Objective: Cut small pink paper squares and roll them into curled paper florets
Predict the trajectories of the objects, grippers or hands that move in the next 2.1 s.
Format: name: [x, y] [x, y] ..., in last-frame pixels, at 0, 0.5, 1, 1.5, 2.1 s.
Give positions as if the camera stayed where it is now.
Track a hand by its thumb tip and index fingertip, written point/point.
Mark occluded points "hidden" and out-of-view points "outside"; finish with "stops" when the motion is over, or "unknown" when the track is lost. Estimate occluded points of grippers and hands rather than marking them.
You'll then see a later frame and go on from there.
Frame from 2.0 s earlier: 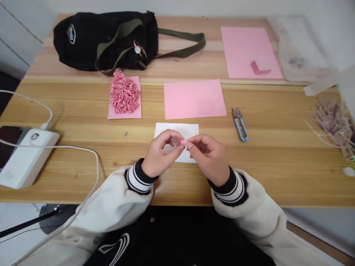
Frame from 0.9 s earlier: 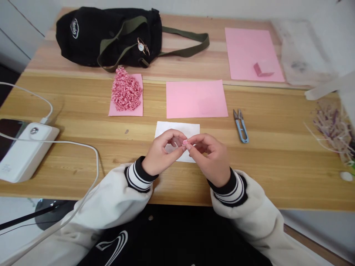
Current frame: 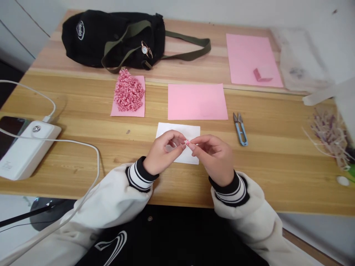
small pink paper floret: [187, 143] [188, 144] [187, 144] [188, 143] [197, 138]
right hand: [191, 145]/[191, 144] [189, 146]/[190, 144] [189, 146]/[190, 144] [191, 145]/[190, 143] [202, 137]/[200, 139]

